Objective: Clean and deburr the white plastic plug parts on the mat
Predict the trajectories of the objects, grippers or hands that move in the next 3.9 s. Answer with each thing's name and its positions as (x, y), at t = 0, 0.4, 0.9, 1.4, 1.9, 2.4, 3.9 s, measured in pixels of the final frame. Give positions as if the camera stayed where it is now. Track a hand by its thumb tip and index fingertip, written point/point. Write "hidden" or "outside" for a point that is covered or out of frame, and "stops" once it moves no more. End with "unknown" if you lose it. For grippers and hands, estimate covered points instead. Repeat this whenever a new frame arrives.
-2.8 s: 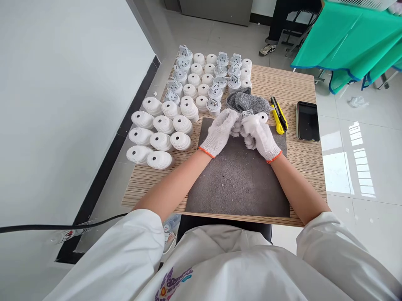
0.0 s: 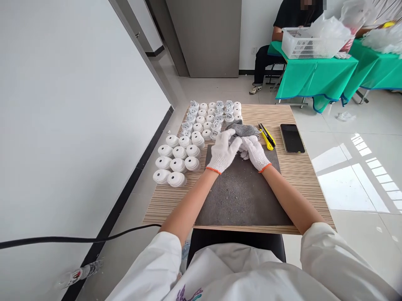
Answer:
white plastic plug part: (243, 145) (241, 145) (240, 144) (235, 143) (235, 143) (236, 143) (240, 143)
left hand: (239, 139)/(236, 134) (234, 140)/(238, 140) (234, 137)/(238, 137) (233, 145)/(236, 135) (233, 144)/(236, 134) (233, 145)/(235, 137) (239, 150)/(240, 132)
right hand: (238, 136)/(242, 145) (231, 148)/(243, 143) (242, 135)/(242, 148) (231, 145)/(238, 144) (231, 146)/(238, 144) (230, 146)/(237, 145) (233, 146)/(238, 136)

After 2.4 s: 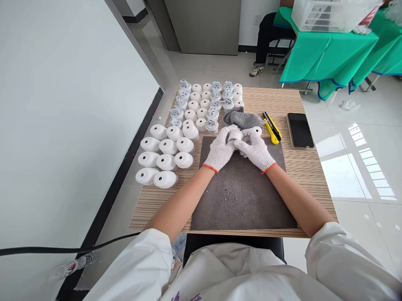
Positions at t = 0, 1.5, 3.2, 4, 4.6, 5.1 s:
white plastic plug part: (236, 136) (241, 136) (241, 138) (240, 141) (244, 139) (244, 140)
left hand: (233, 138)/(236, 129) (239, 144)/(241, 123) (226, 131)/(230, 126) (226, 133)/(229, 131) (230, 133)/(235, 131) (236, 134)/(240, 138)
right hand: (230, 140)/(238, 138) (233, 140)/(239, 128) (237, 138)/(241, 131) (233, 146)/(234, 140) (243, 131)/(241, 131) (248, 130)/(241, 132)

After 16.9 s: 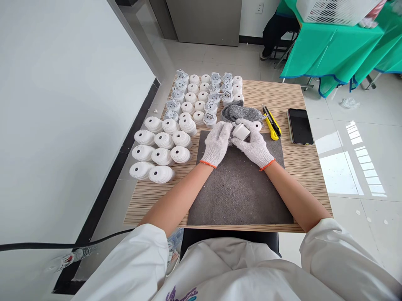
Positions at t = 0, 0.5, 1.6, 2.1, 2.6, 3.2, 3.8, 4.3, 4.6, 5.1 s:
left hand: (227, 125)/(231, 132) (229, 124)/(230, 131) (228, 125)/(232, 130) (230, 125)/(231, 128) (229, 125)/(233, 128) (226, 125)/(231, 131) (228, 126)/(235, 124) (235, 131)/(236, 123) (231, 135)/(234, 122) (230, 135)/(234, 123)

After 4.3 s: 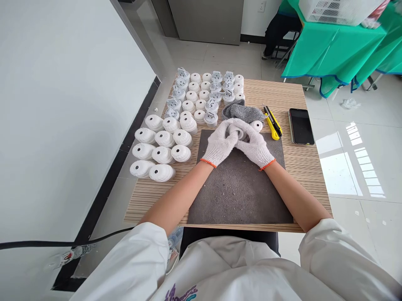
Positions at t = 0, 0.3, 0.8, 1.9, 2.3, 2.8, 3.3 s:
white plastic plug part: (236, 132) (235, 131) (234, 130) (240, 136) (240, 136) (246, 130) (238, 134)
left hand: (235, 131)/(237, 123) (231, 134)/(235, 122) (231, 134)/(235, 122) (234, 127)/(237, 119) (235, 127)/(241, 124) (234, 127)/(241, 124) (228, 122)/(233, 125)
right hand: (231, 141)/(231, 121) (232, 141)/(232, 120) (231, 141)/(234, 119) (240, 140)/(233, 122) (239, 141)/(233, 127) (246, 124)/(238, 121) (238, 140)/(234, 121)

